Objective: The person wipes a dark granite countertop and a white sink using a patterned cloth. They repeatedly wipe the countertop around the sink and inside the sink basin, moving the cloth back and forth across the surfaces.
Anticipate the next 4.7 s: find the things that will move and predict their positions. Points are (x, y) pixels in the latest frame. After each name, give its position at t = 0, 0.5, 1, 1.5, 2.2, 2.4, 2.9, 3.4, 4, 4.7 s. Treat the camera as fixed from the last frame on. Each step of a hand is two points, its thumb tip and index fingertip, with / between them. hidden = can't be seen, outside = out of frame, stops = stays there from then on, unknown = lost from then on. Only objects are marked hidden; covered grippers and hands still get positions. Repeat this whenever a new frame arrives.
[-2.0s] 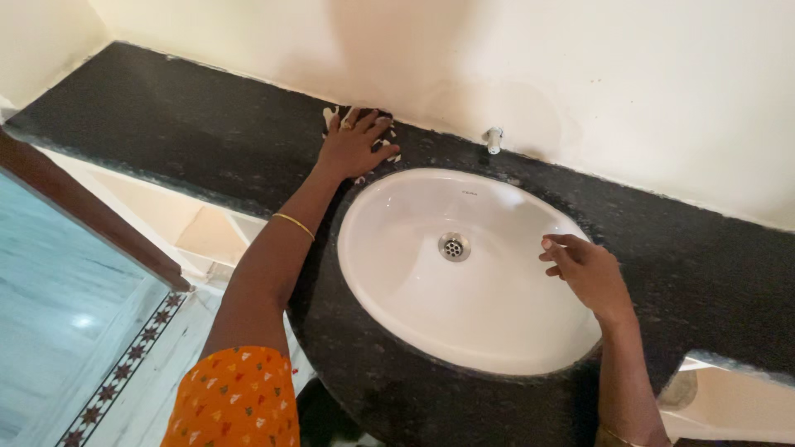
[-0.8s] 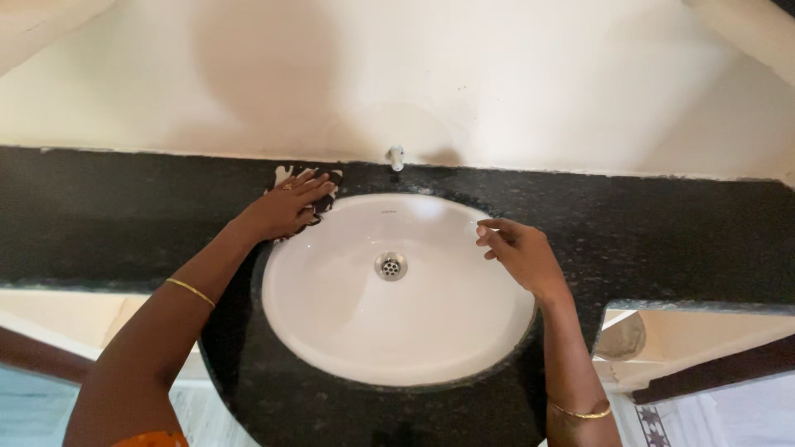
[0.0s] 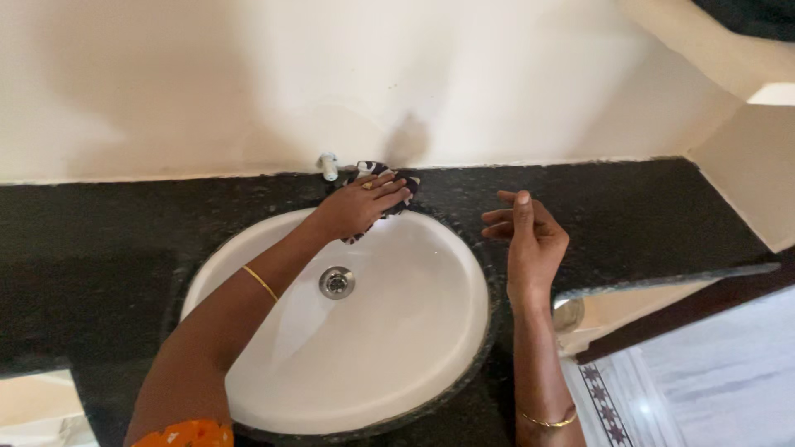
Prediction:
black and white patterned cloth: (376, 196) (490, 265) (435, 446) (168, 379) (311, 367) (324, 361) (324, 361) (271, 306) (401, 315) (407, 438)
left hand: (370, 205)/(408, 189) (504, 294)/(525, 271) outside/(457, 417) (213, 406)/(217, 348) (355, 370)/(355, 340) (375, 278)/(379, 233) (290, 240)/(274, 190) (285, 243)/(276, 195) (282, 238)/(276, 195) (419, 343)/(419, 299)
right hand: (523, 197)/(500, 199) (573, 203)/(548, 190) (511, 200)/(496, 195) (366, 304)/(367, 262) (378, 309)/(381, 285) (390, 279)/(393, 267) (370, 315)/(366, 295) (284, 333)/(278, 302) (400, 337)/(404, 312) (404, 373)/(423, 324)

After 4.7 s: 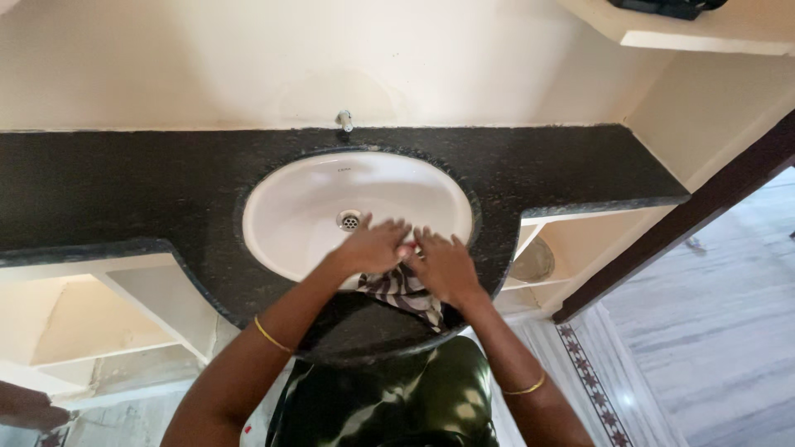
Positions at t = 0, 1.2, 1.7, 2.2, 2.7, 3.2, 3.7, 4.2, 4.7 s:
black and white patterned cloth: (402, 286) (419, 337) (426, 327) (490, 239) (493, 174) (495, 191) (423, 301) (252, 288) (201, 208)
left hand: (409, 247)/(408, 225) (427, 347)/(419, 303) (435, 338)/(430, 288) (497, 248)/(488, 211) (504, 182)/(498, 155) (502, 194)/(500, 170) (430, 315)/(426, 269) (273, 307)/(249, 258) (214, 218)/(205, 179)
right hand: (400, 251)/(412, 233) (420, 352)/(438, 306) (423, 309)/(432, 278) (489, 222)/(493, 208) (493, 166)/(499, 160) (496, 186)/(499, 176) (410, 321)/(432, 264) (249, 341)/(262, 261) (190, 235)/(209, 175)

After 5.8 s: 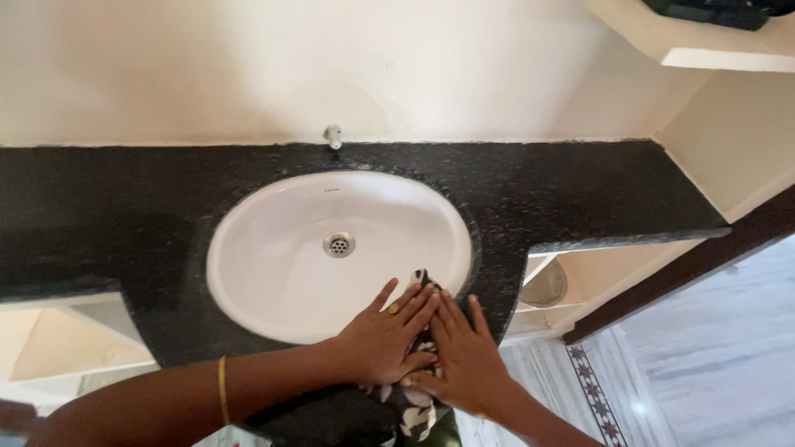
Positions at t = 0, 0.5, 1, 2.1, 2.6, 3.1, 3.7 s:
black and white patterned cloth: (415, 360) (496, 233) (514, 185) (441, 336) (485, 229) (407, 173) (429, 165)
left hand: (432, 359)/(431, 296) (517, 234)/(522, 196) (523, 194)/(527, 163) (407, 271)/(407, 230) (351, 276)/(354, 239) (352, 279)/(358, 241) (320, 261)/(311, 240)
right hand: (403, 379)/(428, 299) (495, 247)/(517, 207) (512, 199)/(530, 174) (402, 349)/(416, 305) (458, 240)/(455, 214) (393, 185)/(380, 160) (417, 173)/(409, 153)

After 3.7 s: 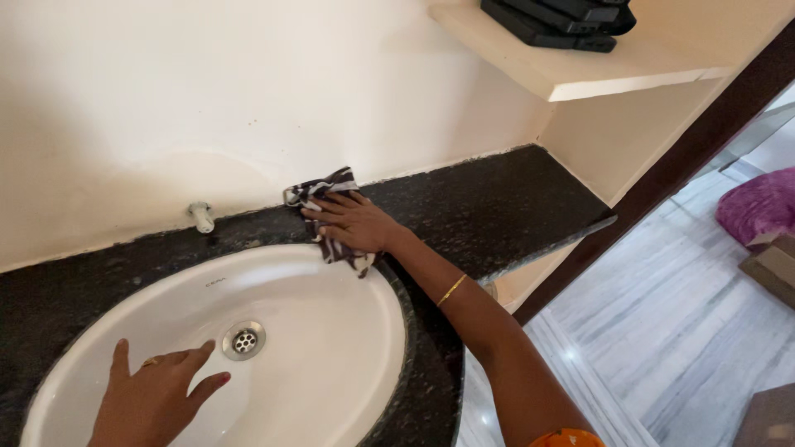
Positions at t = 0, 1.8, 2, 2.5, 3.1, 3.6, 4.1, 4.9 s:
black and white patterned cloth: (333, 219) (558, 199) (580, 220) (555, 235) (482, 261) (438, 294) (431, 399) outside
left hand: (224, 381)/(207, 352) (182, 394)/(162, 372) (180, 395)/(161, 371) (200, 380)/(182, 347) (218, 380)/(204, 346) (190, 348)/(182, 330) (168, 401)/(156, 379) outside
right hand: (321, 232)/(307, 210) (540, 185)/(565, 182) (562, 197)/(597, 202) (568, 219)/(584, 242) (493, 249)/(515, 266) (443, 278)/(447, 283) (431, 379)/(454, 366) outside

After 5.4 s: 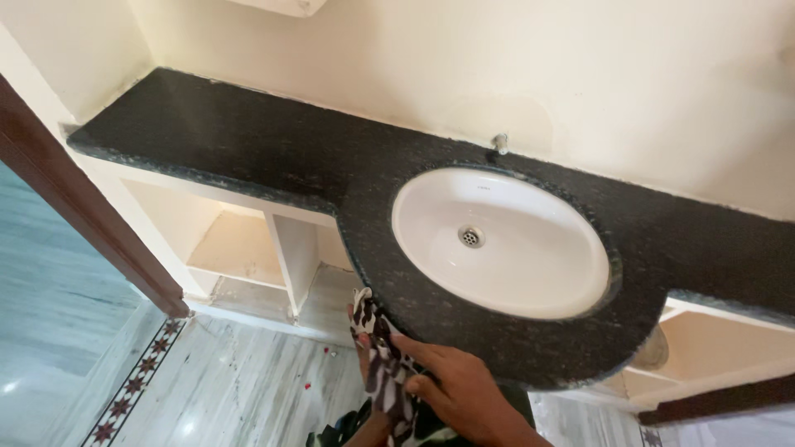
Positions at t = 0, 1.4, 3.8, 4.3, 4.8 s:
black and white patterned cloth: (380, 355) (369, 294) (132, 162) (120, 163) (222, 186)
left hand: (385, 330)/(370, 305) (365, 254)/(347, 247) (114, 133)/(53, 147) (97, 135)/(44, 150) (191, 167)/(156, 177)
right hand: (411, 372)/(403, 341) (555, 327)/(562, 309) unknown

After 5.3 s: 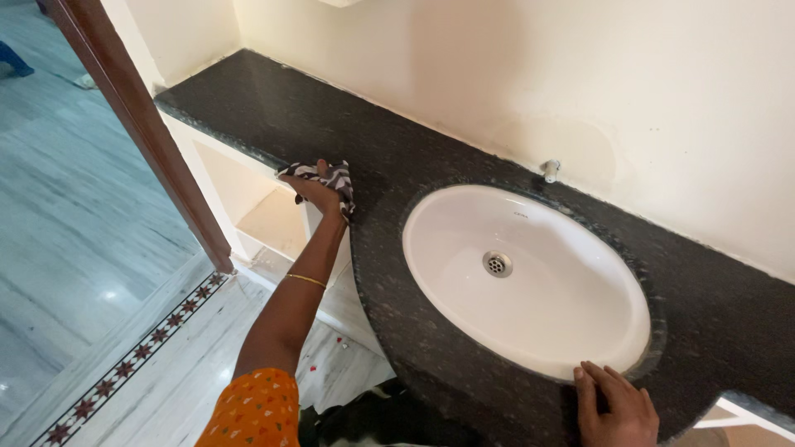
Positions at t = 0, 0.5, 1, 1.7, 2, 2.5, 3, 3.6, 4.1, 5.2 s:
black and white patterned cloth: (323, 184) (358, 235) (387, 323) (396, 288) (389, 217) (401, 172) (453, 186) (536, 208) (636, 272) (654, 296)
left hand: (289, 175)/(287, 172) (359, 206)/(376, 213) (397, 299)/(365, 264) (442, 310)/(449, 264) (428, 230)/(432, 192) (434, 172)/(430, 135) (467, 201)/(474, 167) (542, 224)/(567, 203) (662, 294)/(681, 265) (425, 157)/(400, 136)
right hand: (580, 374)/(588, 372) (586, 371)/(596, 367) (589, 372)/(596, 369) (488, 311)/(498, 285) (485, 325)/(488, 298) (516, 302)/(531, 272) (550, 263)/(572, 222) (555, 242)/(585, 212) (737, 242)/(768, 240) (641, 260)/(680, 251)

